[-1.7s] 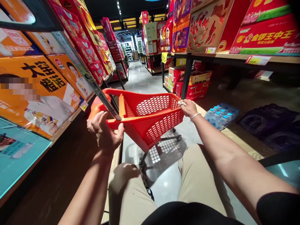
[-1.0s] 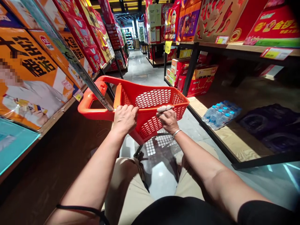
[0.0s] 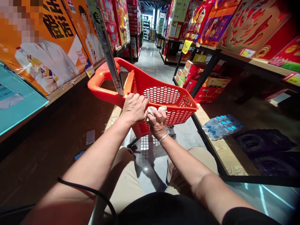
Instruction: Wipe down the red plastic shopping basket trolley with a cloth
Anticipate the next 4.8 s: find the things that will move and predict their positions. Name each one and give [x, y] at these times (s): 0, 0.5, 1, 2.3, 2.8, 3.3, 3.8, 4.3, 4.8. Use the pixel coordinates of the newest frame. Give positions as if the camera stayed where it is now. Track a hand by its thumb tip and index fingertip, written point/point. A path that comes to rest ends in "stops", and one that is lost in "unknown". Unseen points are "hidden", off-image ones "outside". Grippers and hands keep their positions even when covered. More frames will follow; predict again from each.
crumpled whitish cloth: [156, 111] [153, 120] [155, 120] [150, 133] [160, 122] [174, 112] [186, 110] [193, 114] [191, 104]
right hand: [150, 122]/[146, 117] [149, 124]/[145, 123] [148, 126]/[145, 126] [146, 135]/[143, 136] [157, 125]/[154, 125] [171, 118]/[169, 116] [182, 116]/[180, 113] [191, 116]/[189, 114] [188, 110]/[187, 104]

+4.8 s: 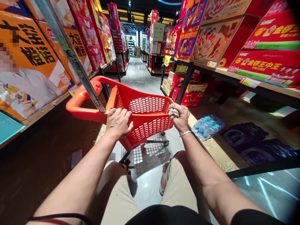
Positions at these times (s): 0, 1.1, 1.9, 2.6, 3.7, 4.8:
red plastic shopping trolley: [135, 114] [137, 112] [137, 106] [136, 105] [130, 106] [129, 106]
crumpled whitish cloth: [173, 111] [174, 113] [164, 112] [161, 112] [160, 120] [169, 110]
left hand: [132, 121]/[132, 116] [134, 117]/[136, 109] [144, 117]/[146, 110] [148, 118]/[148, 111] [148, 124]/[152, 113] [148, 129]/[154, 121]
right hand: [171, 117]/[170, 112] [175, 116]/[172, 111] [163, 119]/[160, 112] [161, 114]/[159, 110] [163, 121]/[160, 117] [169, 112]/[167, 108]

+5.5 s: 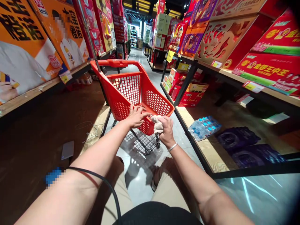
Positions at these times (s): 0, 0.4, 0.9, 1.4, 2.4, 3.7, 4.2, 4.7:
red plastic shopping trolley: [133, 100] [135, 100] [132, 100] [131, 100] [129, 100] [126, 101] [124, 102] [123, 100]
crumpled whitish cloth: [158, 124] [152, 136] [147, 139] [160, 118] [142, 133] [146, 133] [147, 134] [131, 125]
left hand: [143, 121]/[151, 115] [145, 118]/[149, 115] [145, 114]/[147, 117] [147, 124]/[145, 126] [135, 122]/[134, 126] [132, 128]/[134, 128] [128, 133]/[130, 129] [128, 133]/[129, 129]
right hand: [156, 128]/[156, 120] [147, 140]/[142, 136] [144, 139]/[140, 136] [162, 120]/[159, 114] [138, 138]/[135, 136] [147, 133]/[145, 130] [147, 133]/[145, 131] [135, 129]/[129, 123]

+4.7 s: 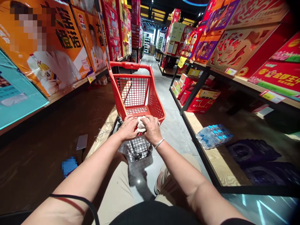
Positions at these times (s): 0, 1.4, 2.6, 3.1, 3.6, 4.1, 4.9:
red plastic shopping trolley: [137, 100] [145, 102] [143, 103] [144, 103] [143, 103] [143, 103] [144, 106]
crumpled whitish cloth: [142, 124] [152, 128] [144, 125] [146, 132] [150, 134] [156, 108] [141, 127]
left hand: [138, 131]/[140, 127] [137, 123]/[138, 124] [131, 121]/[133, 122] [132, 121]/[134, 123] [132, 122]/[134, 123] [131, 123]/[133, 124] [137, 128]/[139, 129]
right hand: [145, 128]/[140, 121] [156, 132]/[150, 125] [143, 129]/[140, 125] [145, 140]/[139, 139] [145, 139]/[141, 139] [154, 111]/[152, 107] [144, 129]/[141, 123]

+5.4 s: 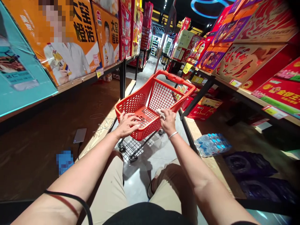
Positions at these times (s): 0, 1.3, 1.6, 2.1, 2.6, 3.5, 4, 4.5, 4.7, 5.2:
red plastic shopping trolley: [151, 108] [152, 107] [153, 104] [152, 106] [154, 107] [160, 109] [161, 111] [164, 114] stops
crumpled whitish cloth: [161, 114] [147, 138] [151, 116] [159, 113] [172, 105] [152, 127] [152, 132] [162, 130] [166, 129] [165, 135]
left hand: [139, 126]/[139, 129] [134, 124]/[135, 127] [143, 125]/[145, 122] [143, 125]/[144, 123] [139, 124]/[141, 123] [137, 122]/[142, 113] [140, 118]/[143, 115] [140, 119]/[143, 116] [140, 122]/[142, 116] [150, 124]/[155, 114]
right hand: [162, 116]/[160, 111] [147, 141]/[143, 135] [154, 120]/[151, 113] [158, 113]/[157, 110] [170, 107]/[169, 105] [149, 131]/[143, 128] [149, 135]/[143, 135] [161, 134]/[155, 131] [164, 133]/[158, 130] [164, 137]/[157, 135]

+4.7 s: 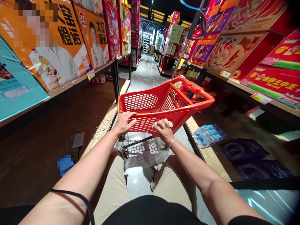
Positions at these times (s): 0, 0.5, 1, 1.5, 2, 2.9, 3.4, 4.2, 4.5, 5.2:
red plastic shopping trolley: [157, 109] [158, 108] [158, 109] [156, 109] [155, 109] [155, 108] [153, 108] [151, 108] stops
crumpled whitish cloth: [162, 124] [161, 130] [168, 128] [169, 110] [205, 104] [178, 122] [193, 110] [168, 124] [197, 106] [210, 99]
left hand: [136, 119]/[137, 114] [146, 121]/[149, 111] [144, 121]/[147, 113] [142, 121]/[145, 113] [142, 120]/[145, 112] [153, 117]/[154, 107] [149, 116]/[152, 108] [146, 115]/[150, 108] [147, 116]/[149, 109] [152, 116]/[149, 110]
right hand: [160, 129]/[154, 126] [161, 133]/[154, 131] [169, 131]/[165, 129] [169, 117]/[164, 110] [202, 107]/[201, 100] [178, 128]/[178, 120] [188, 116]/[192, 106] [164, 129]/[159, 125] [193, 111]/[199, 99] [209, 104]/[210, 96]

